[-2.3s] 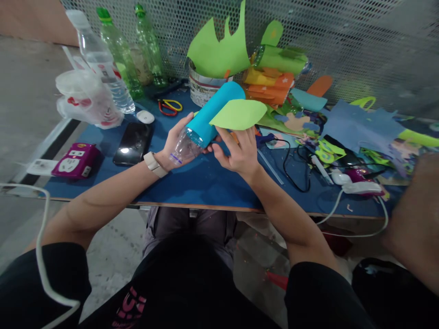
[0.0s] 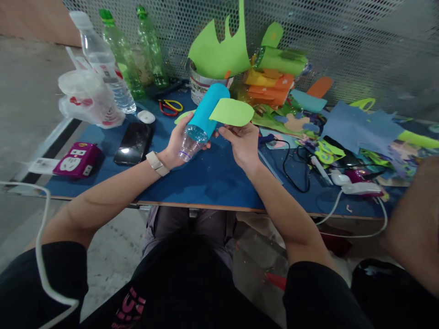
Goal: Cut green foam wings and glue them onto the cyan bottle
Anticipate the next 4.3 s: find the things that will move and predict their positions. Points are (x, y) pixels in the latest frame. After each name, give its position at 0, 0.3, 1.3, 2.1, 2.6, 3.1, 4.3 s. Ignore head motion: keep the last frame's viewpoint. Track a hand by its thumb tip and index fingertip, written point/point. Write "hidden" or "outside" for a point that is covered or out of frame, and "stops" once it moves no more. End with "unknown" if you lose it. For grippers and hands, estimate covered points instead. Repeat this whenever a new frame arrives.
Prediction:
cyan bottle with green foam wings: (204, 119) (201, 114) (199, 112) (199, 129) (197, 124) stops
left hand: (196, 107)/(214, 118) (192, 104)/(209, 115) (196, 108)/(197, 120) (200, 127)/(181, 103) (204, 127)/(206, 125) (202, 130)/(205, 132) (202, 130)/(204, 131)
right hand: (220, 128)/(223, 124) (223, 124)/(226, 123) (258, 105)/(260, 109) (251, 112)/(256, 111) (224, 120)/(221, 110) (215, 132)/(215, 116) (224, 125)/(223, 113)

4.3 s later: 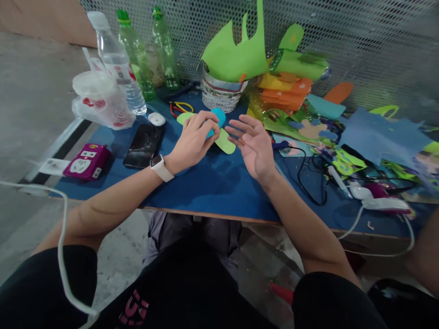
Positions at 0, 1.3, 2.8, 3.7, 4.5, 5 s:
left hand: (215, 135)/(217, 136) (213, 128)/(212, 130) (216, 134)/(214, 129) (217, 131)/(213, 127) (217, 131)/(208, 133) (211, 130)/(205, 133)
right hand: (243, 133)/(240, 119) (244, 137)/(230, 120) (269, 121)/(231, 121) (262, 122)/(221, 129) (255, 130)/(216, 132) (248, 124)/(210, 134)

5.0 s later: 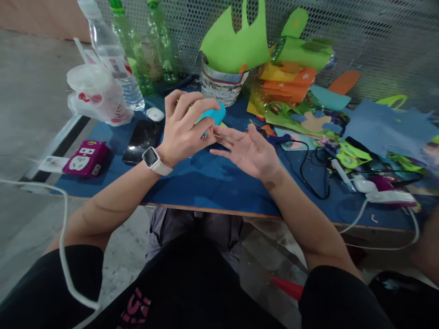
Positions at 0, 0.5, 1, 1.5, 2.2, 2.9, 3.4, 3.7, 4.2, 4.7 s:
left hand: (210, 124)/(205, 128) (207, 114)/(202, 119) (213, 117)/(210, 118) (216, 120)/(213, 121) (216, 113)/(211, 115) (219, 116)/(212, 116) (230, 138)/(224, 140) (262, 274)/(248, 263) (266, 242)/(262, 248) (261, 243)/(257, 248)
right hand: (248, 116)/(210, 128) (258, 113)/(221, 117) (261, 113)/(226, 105) (252, 119)/(219, 107) (251, 122)/(217, 111) (205, 146)/(208, 147) (213, 147)/(215, 150) (271, 193)/(273, 198) (211, 150)/(209, 149) (210, 143)/(208, 147)

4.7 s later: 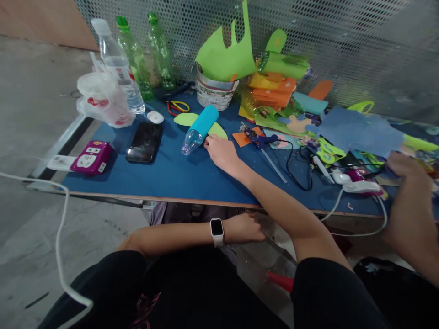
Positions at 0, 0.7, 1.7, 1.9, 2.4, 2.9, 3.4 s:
left hand: (255, 233)/(252, 238) (247, 254)/(244, 257) (253, 281)/(248, 284) (250, 291)/(246, 288) (244, 293)/(241, 291) (249, 306)/(244, 305) (239, 158)/(244, 160)
right hand: (206, 143)/(205, 147) (214, 153)/(210, 154) (262, 201)/(258, 217) (247, 184)/(233, 182) (237, 185)/(228, 177) (236, 175)/(230, 179) (245, 182)/(244, 188)

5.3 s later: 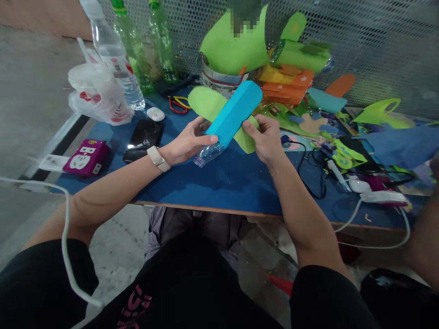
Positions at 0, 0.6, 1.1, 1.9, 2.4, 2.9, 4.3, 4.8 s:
left hand: (220, 138)/(224, 118) (219, 151)/(220, 121) unknown
right hand: (240, 119)/(247, 130) (242, 120)/(242, 132) (246, 117)/(239, 128) (252, 121)/(244, 131) (240, 131)/(242, 138) (232, 141)/(237, 145) (224, 151)/(225, 143) (225, 150)/(222, 145)

